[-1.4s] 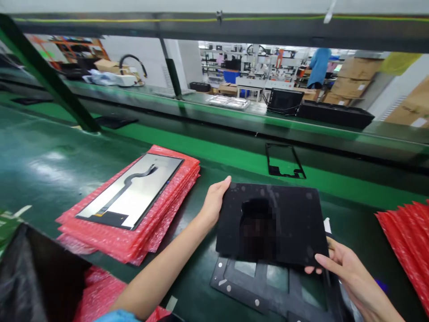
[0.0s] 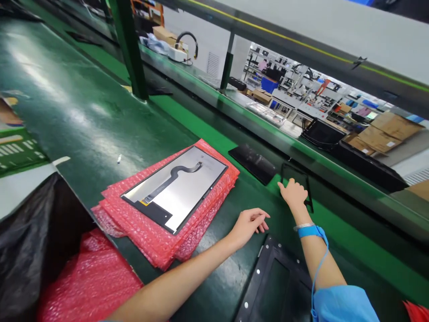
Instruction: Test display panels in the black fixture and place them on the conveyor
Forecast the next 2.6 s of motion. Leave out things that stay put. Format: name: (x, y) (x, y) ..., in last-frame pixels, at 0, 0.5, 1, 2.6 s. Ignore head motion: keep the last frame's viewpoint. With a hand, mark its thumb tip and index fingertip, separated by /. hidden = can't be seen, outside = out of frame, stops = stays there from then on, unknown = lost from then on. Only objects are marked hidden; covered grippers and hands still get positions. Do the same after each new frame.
black display panel with ribbon cable: (176, 188) (176, 188) (176, 188) (187, 211)
thin black plastic frame: (296, 183) (309, 196) outside outside
left hand: (270, 216)/(269, 220) (267, 209)/(265, 211) (265, 204)/(260, 196) (179, 221)/(158, 201)
right hand: (277, 182)/(282, 181) (321, 229)/(322, 214) outside outside

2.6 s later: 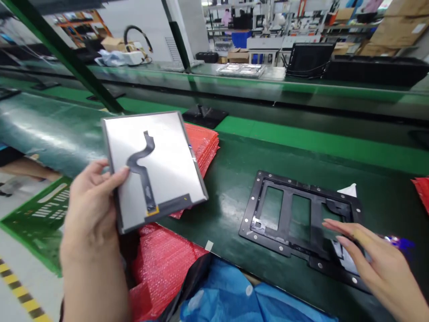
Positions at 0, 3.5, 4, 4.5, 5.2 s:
black display panel with ribbon cable: (154, 168) (313, 225) (313, 223) (297, 213) (298, 212)
left hand: (142, 173)/(120, 165) (266, 213)/(271, 194) (265, 213)/(270, 195) (268, 207)/(269, 192) (347, 261)/(352, 244)
right hand: (340, 240)/(327, 229) (357, 218)/(362, 213) (364, 219)/(368, 214) unknown

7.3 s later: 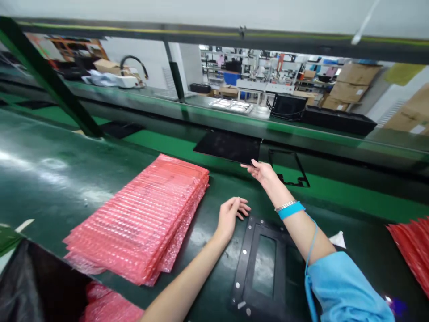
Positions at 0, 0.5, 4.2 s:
black display panel with ribbon cable: (228, 146) (171, 163) (171, 163)
thin black plastic frame: (289, 168) (287, 167) (306, 294)
left hand: (244, 196)/(247, 204) (245, 198)/(250, 208) (160, 292)/(147, 264)
right hand: (246, 157)/(245, 162) (269, 176)/(275, 173) (336, 304)/(334, 294)

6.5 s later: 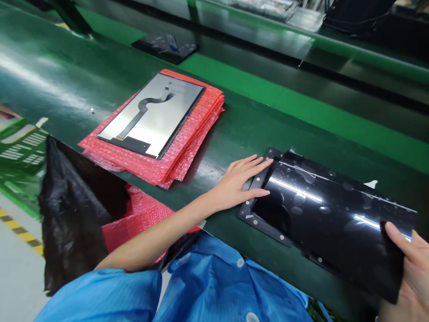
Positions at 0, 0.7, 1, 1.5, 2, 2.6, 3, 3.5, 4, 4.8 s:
black display panel with ribbon cable: (333, 222) (298, 215) (296, 206) (297, 204) (327, 207) (337, 207) (364, 222) (379, 224) (331, 170) (346, 54)
left hand: (270, 195)/(274, 162) (267, 200)/(275, 174) (265, 198)/(275, 183) (265, 195)/(276, 182) (294, 214)/(297, 193) (352, 254)/(351, 239) (337, 183)/(340, 169) (309, 142)/(288, 154) (284, 115)/(273, 136) (264, 110)/(261, 112)
right hand: (379, 223)/(371, 211) (364, 220)/(372, 214) (367, 213)/(376, 207) (368, 213)/(376, 214) (374, 196)/(380, 215) (347, 193)/(375, 207) (369, 181)/(370, 197) (414, 188)/(369, 194) (363, 205)/(349, 203) (354, 106)/(351, 120)

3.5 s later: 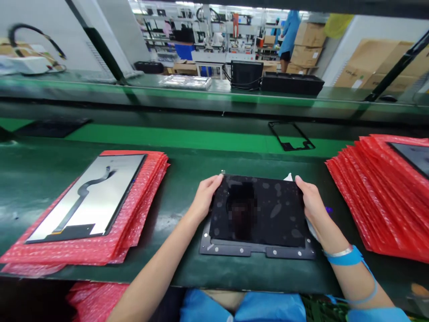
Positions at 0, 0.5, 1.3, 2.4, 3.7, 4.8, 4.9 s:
black display panel with ribbon cable: (258, 210) (237, 187) (205, 133) (165, 138) stops
black display panel with ribbon cable: (92, 196) (92, 196) (92, 196) (92, 196) (84, 192) (239, 194) (239, 195)
thin black plastic frame: (291, 136) (291, 136) (291, 136) (267, 144) (267, 216) stops
left hand: (226, 172)/(222, 184) (202, 162)/(207, 175) (188, 164)/(194, 162) (195, 171)/(196, 166) (51, 187)/(13, 200) (222, 191)/(214, 188) (222, 191)/(214, 189)
right hand: (293, 176)/(287, 187) (275, 199)/(277, 200) (248, 140)/(255, 145) (280, 173)/(283, 161) (288, 228)/(279, 221) (271, 190)/(271, 187) (271, 190)/(270, 189)

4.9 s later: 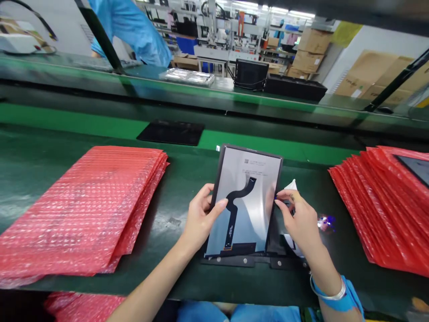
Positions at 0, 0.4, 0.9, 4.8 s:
black display panel with ribbon cable: (244, 202) (243, 214) (230, 198) (259, 222)
left hand: (230, 200)/(220, 196) (227, 208)/(219, 207) (215, 194)/(201, 184) (269, 249)/(273, 226)
right hand: (279, 199)/(277, 198) (277, 210)/(279, 207) (315, 197)/(319, 200) (292, 196)/(309, 205)

